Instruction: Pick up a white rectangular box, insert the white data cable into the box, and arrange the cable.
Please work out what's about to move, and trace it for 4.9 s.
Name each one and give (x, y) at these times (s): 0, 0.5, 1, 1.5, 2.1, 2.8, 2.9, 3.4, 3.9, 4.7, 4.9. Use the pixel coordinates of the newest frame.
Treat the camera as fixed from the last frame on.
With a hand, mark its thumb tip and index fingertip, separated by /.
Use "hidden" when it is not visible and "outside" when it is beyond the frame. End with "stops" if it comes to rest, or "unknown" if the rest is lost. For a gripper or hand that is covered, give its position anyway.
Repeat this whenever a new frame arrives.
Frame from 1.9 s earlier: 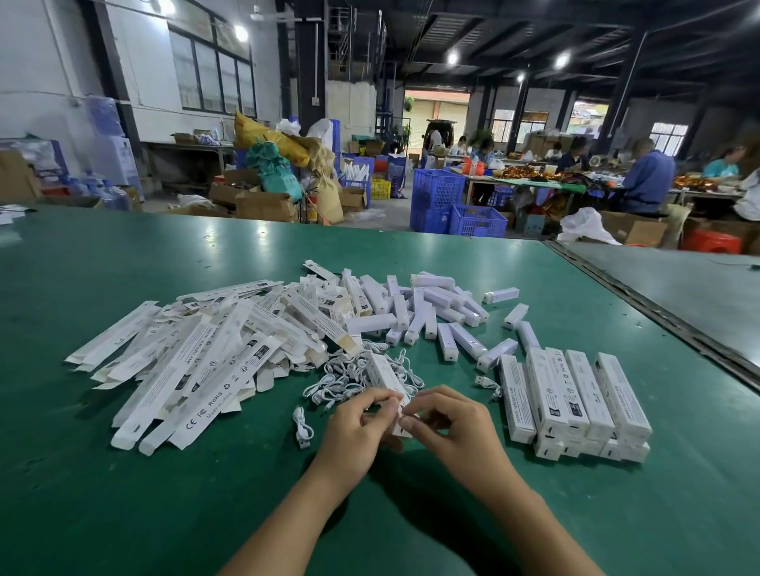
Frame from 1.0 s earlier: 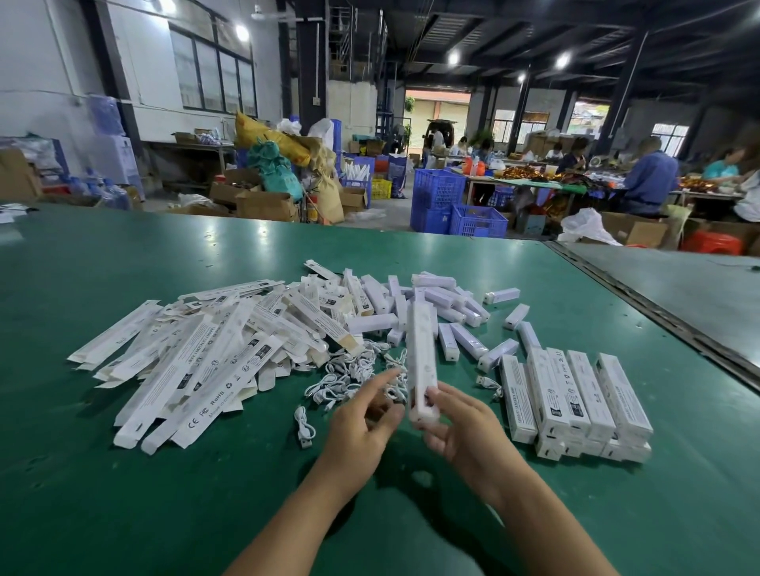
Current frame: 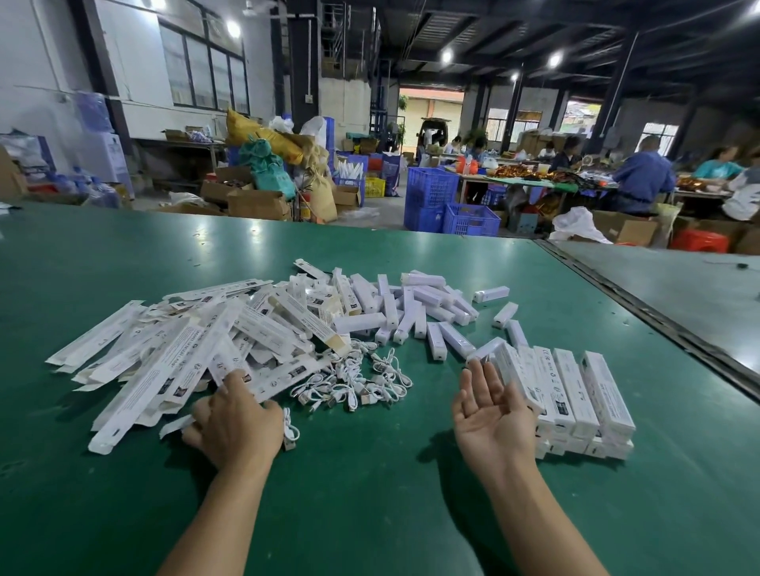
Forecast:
white rectangular box: (253, 391) (330, 330) (323, 367) (340, 372) (342, 361) (326, 375) (327, 379) (362, 342) (351, 345) (354, 326) (359, 331)
left hand: (266, 403)/(240, 377) (315, 365)/(311, 351) (339, 378)/(338, 356) (359, 396)/(368, 386) (368, 390)/(376, 389) (303, 346)/(330, 350) (301, 349)/(331, 355) (378, 388)/(347, 340) (376, 391)/(368, 354) (362, 381)/(369, 355) (364, 380)/(375, 358)
right hand: (506, 380)/(483, 365) (458, 370)/(435, 372) (363, 428)/(379, 381) (386, 410)/(397, 380) (388, 420)/(395, 397) (352, 419)/(346, 407) (353, 418)/(348, 412) (385, 391)/(387, 381) (392, 398)/(378, 388) (377, 422)/(369, 393) (373, 419)/(369, 396)

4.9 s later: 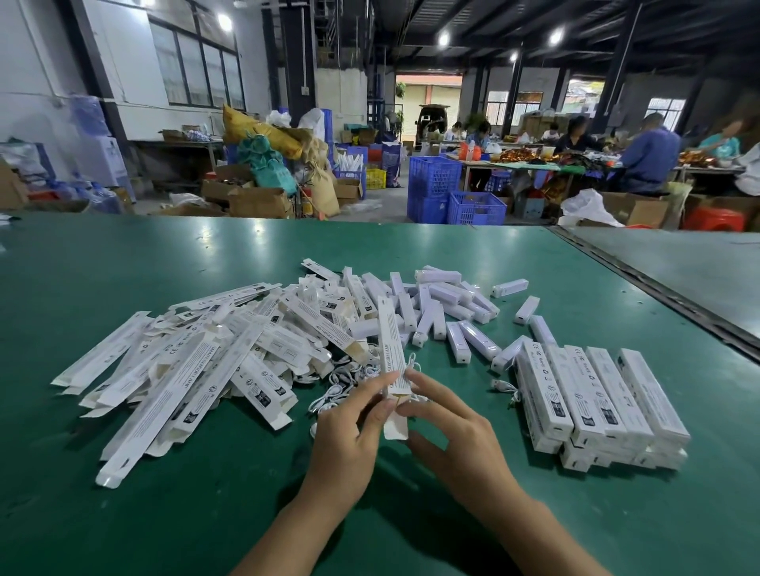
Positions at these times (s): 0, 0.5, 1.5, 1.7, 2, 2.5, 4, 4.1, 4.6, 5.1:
white rectangular box: (392, 353) (391, 367) (405, 357) (433, 367) (416, 389) (354, 375) (322, 375) (316, 373) (302, 377) (295, 376)
small white light bar: (458, 342) (458, 342) (458, 342) (458, 342) (458, 342) (458, 342) (457, 353) (455, 365) (421, 376) (414, 377)
left hand: (391, 396)/(402, 372) (394, 405)/(413, 384) (413, 412)/(427, 398) (406, 405)/(427, 403) (348, 375)/(372, 372) (379, 390)/(384, 390) (334, 370)/(330, 379) (329, 371)/(324, 378) (328, 371)/(316, 359) (326, 370)/(313, 356)
right hand: (402, 437)/(396, 413) (410, 415)/(417, 393) (409, 422)/(422, 399) (428, 430)/(423, 376) (454, 409)/(450, 371) (433, 424)/(413, 397) (450, 371)/(458, 349) (465, 378)/(464, 366) (453, 381)/(459, 381) (438, 386)/(451, 389)

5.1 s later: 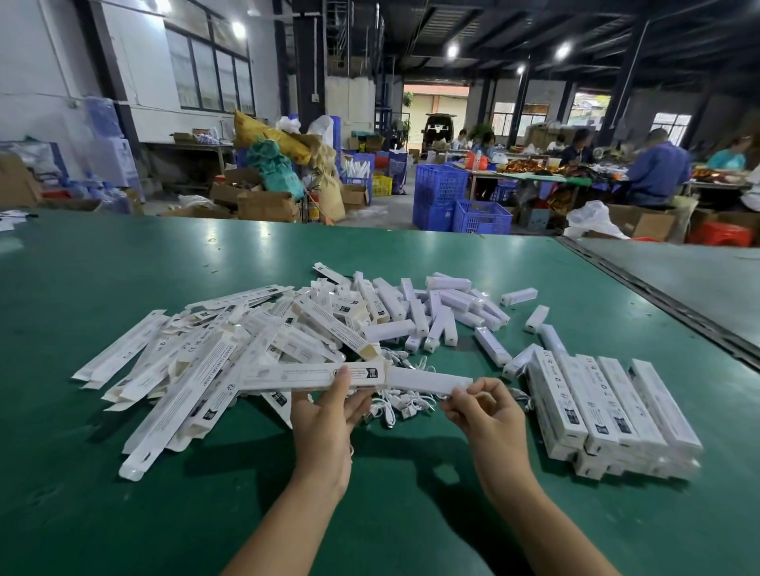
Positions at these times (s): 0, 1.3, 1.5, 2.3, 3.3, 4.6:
white rectangular box: (313, 376) (364, 382) (349, 379) (322, 380) (322, 380) (356, 384)
coiled white data cable: hidden hidden hidden (425, 412) (411, 438) (409, 448)
left hand: (344, 371)/(331, 358) (394, 388)/(394, 377) (377, 382)/(377, 379) (346, 374)/(344, 375) (344, 371)/(343, 367) (379, 382)/(380, 385)
right hand: (453, 390)/(467, 393) (431, 452)/(398, 414) (434, 429)/(410, 406) (432, 419)/(436, 417) (394, 454)/(393, 416) (402, 460)/(401, 442)

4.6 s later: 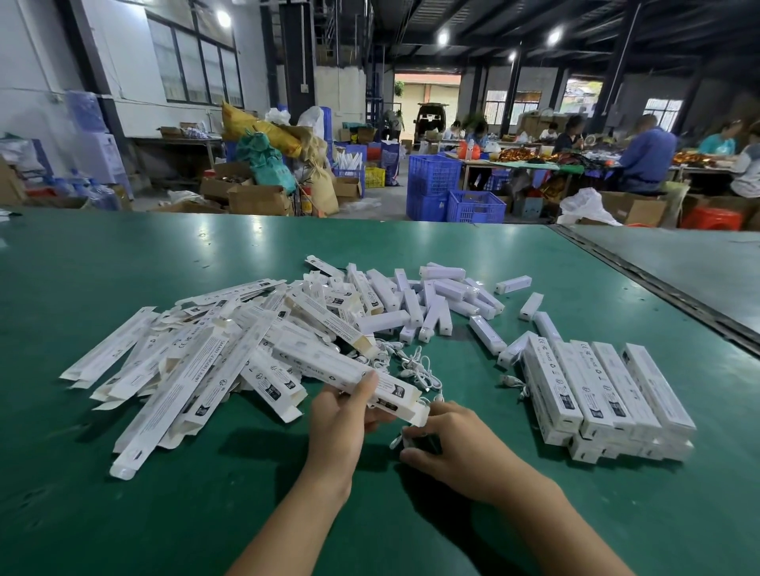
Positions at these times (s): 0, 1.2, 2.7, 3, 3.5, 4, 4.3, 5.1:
white rectangular box: (350, 375) (350, 373) (356, 375) (348, 373) (340, 371) (343, 372) (340, 373) (376, 390)
coiled white data cable: (405, 438) (410, 433) (411, 435) (409, 428) (442, 390) (435, 392) (438, 382) (417, 392)
left hand: (373, 373)/(375, 376) (375, 373)/(377, 382) (384, 376)/(392, 381) (370, 371)/(377, 382) (366, 368)/(369, 374) (367, 369)/(369, 372) (366, 378)/(366, 382) (386, 384)/(403, 380)
right hand: (399, 450)/(397, 433) (408, 431)/(400, 430) (398, 442)/(397, 425) (411, 428)/(413, 430) (441, 395)/(440, 378) (432, 400)/(431, 382) (435, 392)/(434, 369) (411, 404)/(408, 378)

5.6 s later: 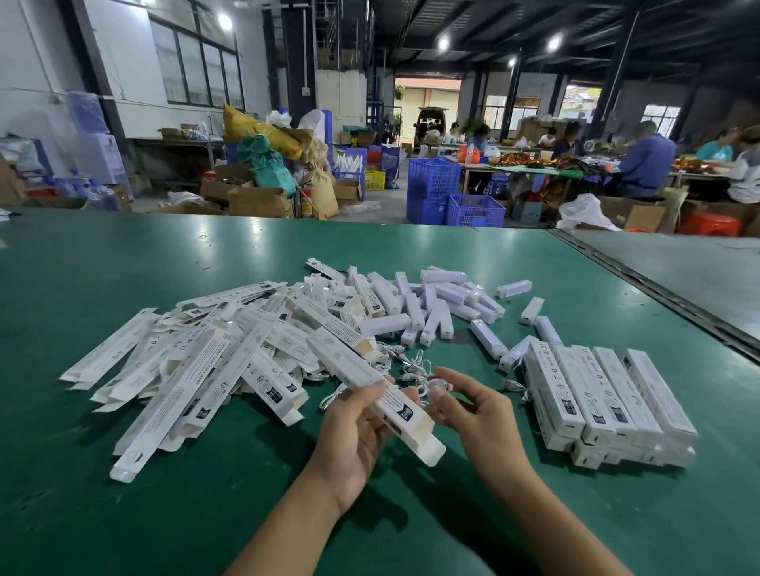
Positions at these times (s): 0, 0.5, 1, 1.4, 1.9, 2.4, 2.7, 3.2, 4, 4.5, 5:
white rectangular box: (372, 387) (377, 391) (328, 372) (342, 370) (343, 370) (357, 380) (351, 379) (348, 378) (356, 383) (340, 378) (335, 382)
coiled white data cable: (432, 388) (428, 389) (433, 382) (423, 391) (424, 403) (433, 412) (432, 411) (424, 414) (422, 428) (415, 411) (418, 399)
left hand: (385, 388)/(398, 382) (388, 388)/(408, 383) (354, 370)/(350, 366) (369, 375)/(366, 366) (369, 374)/(370, 366) (392, 391)/(391, 382) (386, 388)/(387, 379) (382, 388)/(381, 378) (389, 394)/(391, 386) (374, 379)/(372, 371) (371, 377)/(370, 371)
right hand: (430, 393)/(430, 372) (420, 400)/(426, 368) (430, 397)/(432, 372) (419, 406)/(417, 377) (417, 415)/(415, 391) (424, 428)/(413, 400) (416, 425)/(412, 404) (412, 426)/(406, 410) (413, 436)/(398, 431) (412, 418)/(411, 410) (415, 403)/(421, 401)

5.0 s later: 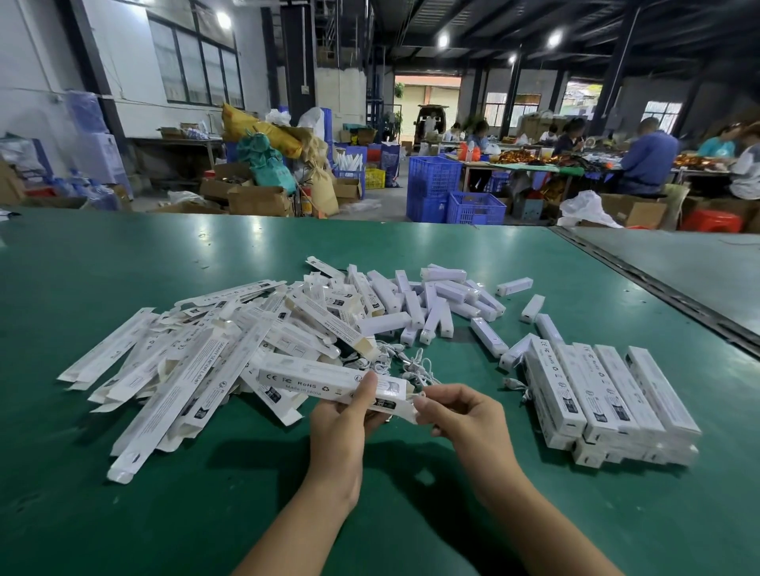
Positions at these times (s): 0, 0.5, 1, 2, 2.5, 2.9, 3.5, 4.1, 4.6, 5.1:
white rectangular box: (334, 381) (334, 382) (333, 381) (340, 377) (334, 359) (338, 363) (334, 361) (352, 364) (392, 344) (398, 367)
coiled white data cable: (418, 398) (439, 393) (421, 388) (417, 387) (406, 403) (408, 403) (403, 399) (414, 412) hidden hidden
left hand: (370, 376)/(369, 370) (367, 374)/(367, 370) (360, 373)/(359, 365) (327, 365)/(353, 354) (355, 367)/(355, 345) (364, 373)/(359, 350) (358, 371)/(357, 355) (378, 381)/(381, 364) (415, 398)/(407, 350) (409, 393)/(407, 366)
right hand: (414, 402)/(421, 400) (432, 388)/(430, 387) (417, 391)/(415, 369) (402, 407)/(408, 378) (401, 417)/(406, 393) (405, 405)/(407, 397) (405, 410)/(400, 396) (402, 420)/(407, 406) (411, 402)/(425, 408) (416, 412)/(419, 404)

